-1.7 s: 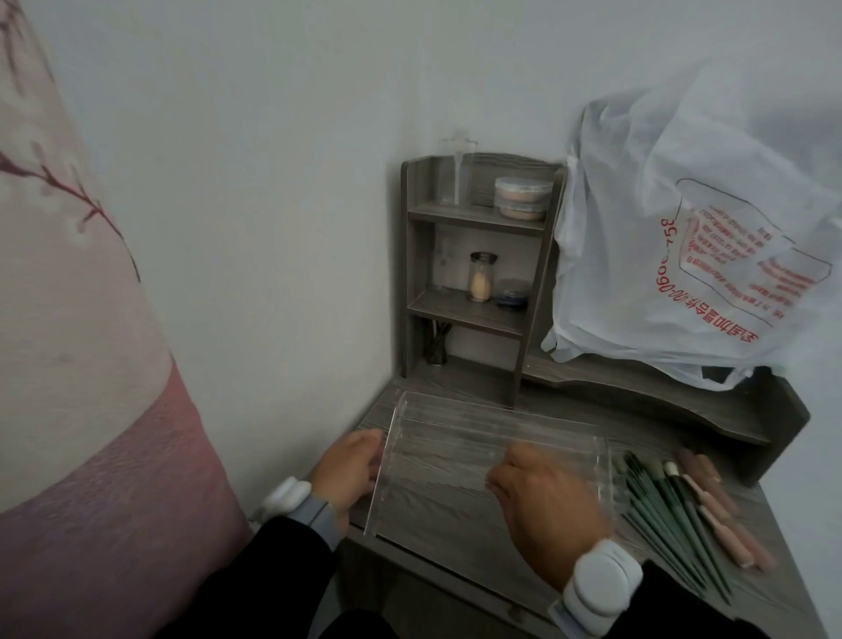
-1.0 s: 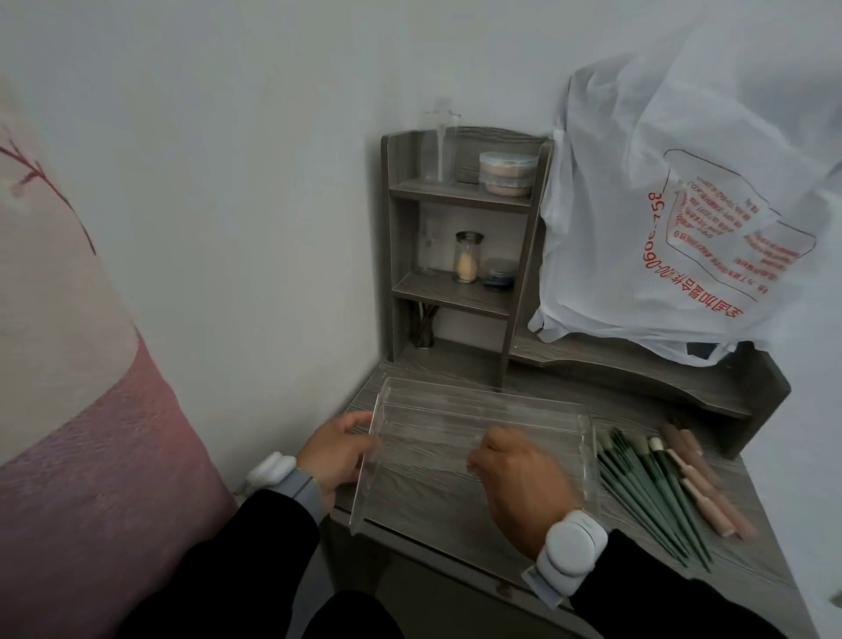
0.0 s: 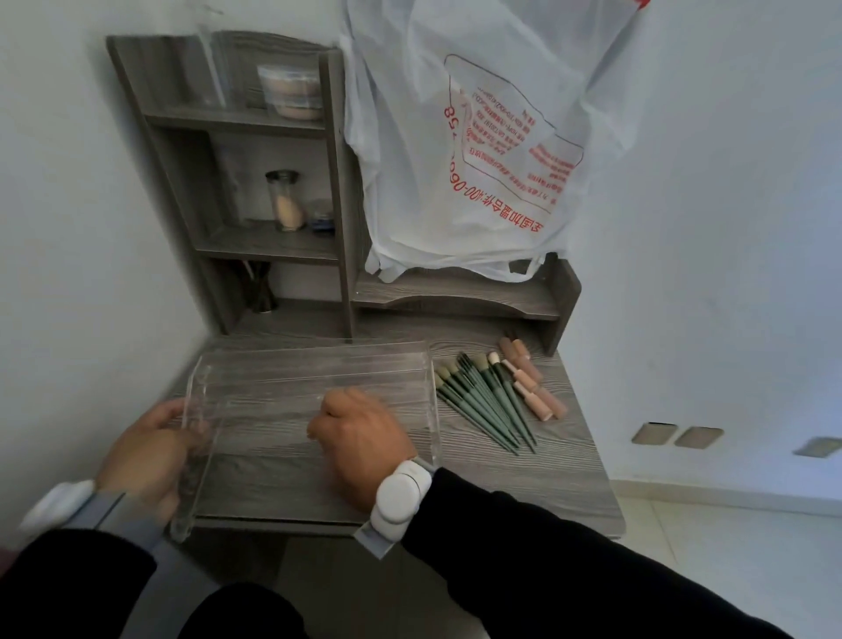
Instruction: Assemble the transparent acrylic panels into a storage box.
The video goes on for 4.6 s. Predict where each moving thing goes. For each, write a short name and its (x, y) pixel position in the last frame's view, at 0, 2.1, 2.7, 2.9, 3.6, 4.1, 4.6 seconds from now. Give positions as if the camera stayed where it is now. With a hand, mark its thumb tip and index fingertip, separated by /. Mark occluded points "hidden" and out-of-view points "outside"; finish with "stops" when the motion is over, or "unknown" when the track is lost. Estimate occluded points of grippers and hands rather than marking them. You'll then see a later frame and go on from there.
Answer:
clear acrylic storage box: (311, 432) (301, 390) (323, 404) (321, 422) (331, 418) (335, 423) (337, 425)
left hand: (214, 434)/(216, 403) (208, 366)/(214, 351) (192, 321)/(164, 265) (213, 355)/(225, 347) (180, 437)/(186, 418) (206, 453)/(221, 418) (211, 454)/(217, 403)
right hand: (330, 442)/(317, 435) (294, 325)/(300, 324) (272, 331)/(297, 310) (299, 369)/(304, 327) (324, 459)/(305, 457) (315, 470)/(296, 466) (320, 477)/(296, 471)

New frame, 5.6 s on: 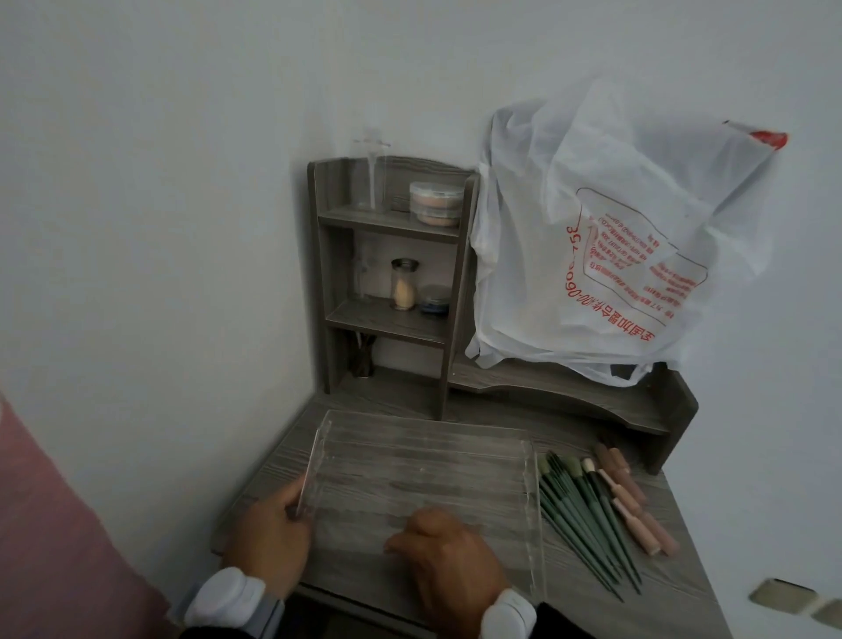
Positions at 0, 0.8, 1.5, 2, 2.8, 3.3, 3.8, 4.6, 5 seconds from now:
clear acrylic storage box: (421, 507) (417, 499) (396, 496) (397, 491) (408, 476) (410, 474) (411, 486) (416, 482) (413, 479)
left hand: (312, 512)/(319, 468) (320, 517)/(336, 465) (289, 535)/(308, 472) (287, 533)/(305, 474) (299, 476)/(297, 435) (344, 478)/(350, 475) (289, 483)/(288, 465) (292, 545)/(315, 504) (305, 556)/(313, 512)
right hand: (409, 564)/(387, 551) (402, 550)/(396, 534) (385, 419)/(387, 414) (376, 415)/(375, 417) (404, 430)/(394, 394) (376, 496)/(384, 482) (368, 556)/(355, 547) (367, 564)/(347, 558) (362, 568)/(351, 560)

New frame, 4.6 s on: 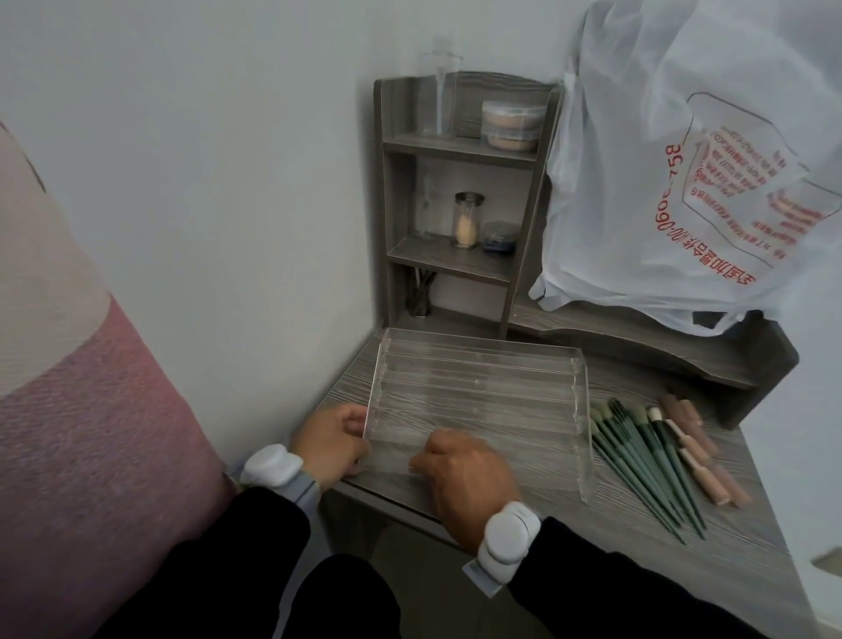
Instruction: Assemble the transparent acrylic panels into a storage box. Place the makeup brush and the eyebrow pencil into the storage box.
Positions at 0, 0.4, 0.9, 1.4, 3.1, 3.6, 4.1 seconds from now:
clear acrylic storage box: (476, 414) (473, 411) (472, 415) (475, 414) (467, 435) (476, 425) (485, 415)
right hand: (429, 481)/(411, 475) (424, 484)/(414, 476) (498, 480)/(500, 482) (539, 481)/(540, 485) (589, 490)/(601, 505) unknown

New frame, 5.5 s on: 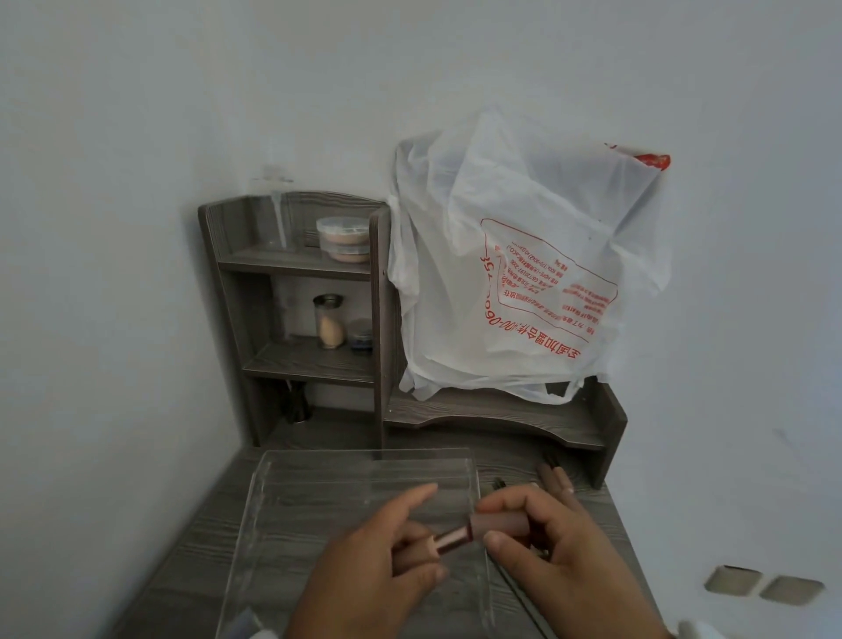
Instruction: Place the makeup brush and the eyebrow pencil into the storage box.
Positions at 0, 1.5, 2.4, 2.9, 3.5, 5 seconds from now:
short pink makeup brush: (424, 552) (437, 463) (429, 464) stops
translucent pink brush cap: (500, 524) (458, 463) stops
short pink makeup brush: hidden hidden (564, 513) (534, 474) (478, 473) (359, 453)
left hand: (453, 572)/(451, 484) (454, 457)/(448, 449) (504, 460)/(505, 455) (548, 482)/(556, 492) (492, 485)/(490, 471) (377, 458)/(378, 441)
right hand: (484, 548)/(476, 526) (544, 496)/(545, 516) (563, 509)/(564, 492) (534, 490)/(534, 492) (559, 476)/(572, 511) (513, 473)/(505, 477)

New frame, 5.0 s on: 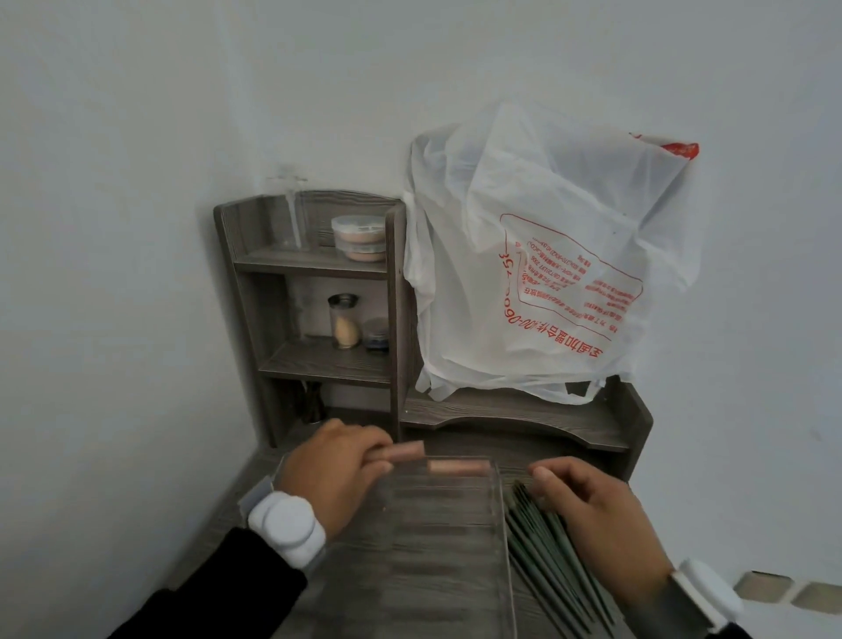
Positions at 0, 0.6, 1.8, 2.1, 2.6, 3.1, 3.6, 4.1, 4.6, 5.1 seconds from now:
translucent pink brush cap: (408, 451) (409, 469) (401, 462) stops
short pink brush with dark bristles: (588, 479) (588, 479) hidden hidden (688, 493) (644, 528) (558, 495) (354, 456) (333, 468) (338, 460)
translucent pink brush cap: (575, 481) (575, 481) hidden hidden (605, 494) (572, 524) (513, 490) (324, 458) (303, 465) (305, 463)
left hand: (395, 460)/(396, 442) (392, 474)/(399, 444) (593, 484)/(592, 488) (598, 503)/(595, 508) (608, 504)/(608, 471) (580, 528)/(594, 475) (518, 500)/(526, 469) (328, 464)/(340, 442) (304, 469)/(323, 443) (307, 463)/(314, 442)
right hand: (536, 477)/(528, 480) (617, 479)/(612, 492) (597, 479)/(599, 500) (600, 500)/(619, 526) (682, 489)/(684, 500) (631, 522)/(629, 524) (544, 483)/(544, 483) (525, 475)/(518, 484) (565, 471)/(558, 485) (557, 536)/(579, 547)

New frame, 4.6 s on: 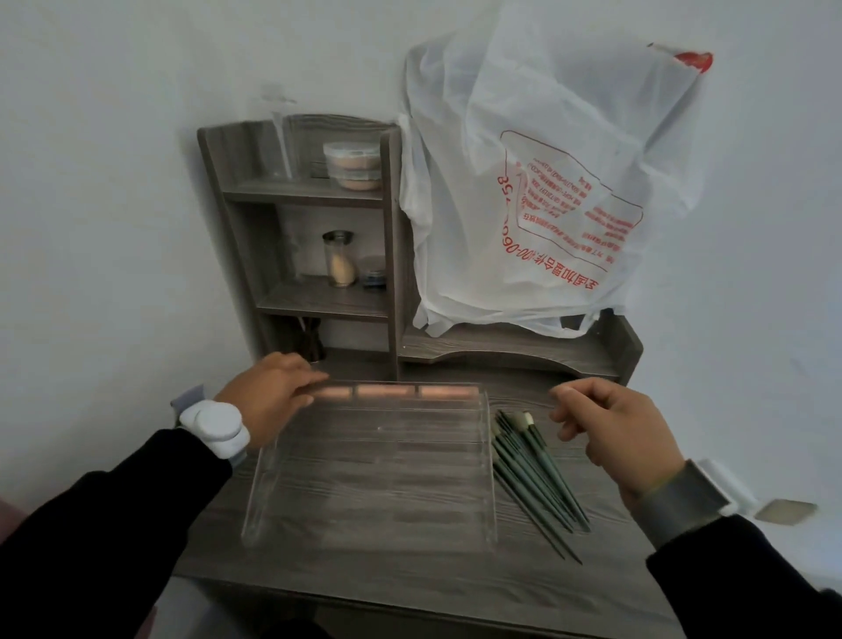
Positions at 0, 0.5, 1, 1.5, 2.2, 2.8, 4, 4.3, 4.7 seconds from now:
bunch of green makeup brushes: (545, 464) (551, 452) (555, 445) (498, 410) (372, 418) (385, 408) (369, 412) stops
left hand: (309, 398)/(326, 375) (311, 392)/(317, 373) (464, 414)/(475, 410) (508, 391)/(533, 405) (390, 421)/(405, 430) (391, 413)/(394, 413) (353, 412)/(374, 397) (374, 423)/(396, 416) (373, 429)/(393, 416)
right hand: (559, 389)/(553, 402) (549, 453)/(569, 463) (561, 451)/(575, 470) (499, 424)/(504, 432) (529, 463)/(538, 477) (446, 443)/(446, 461) (437, 478)/(442, 489) (439, 479)/(444, 490) (449, 473)/(454, 482)

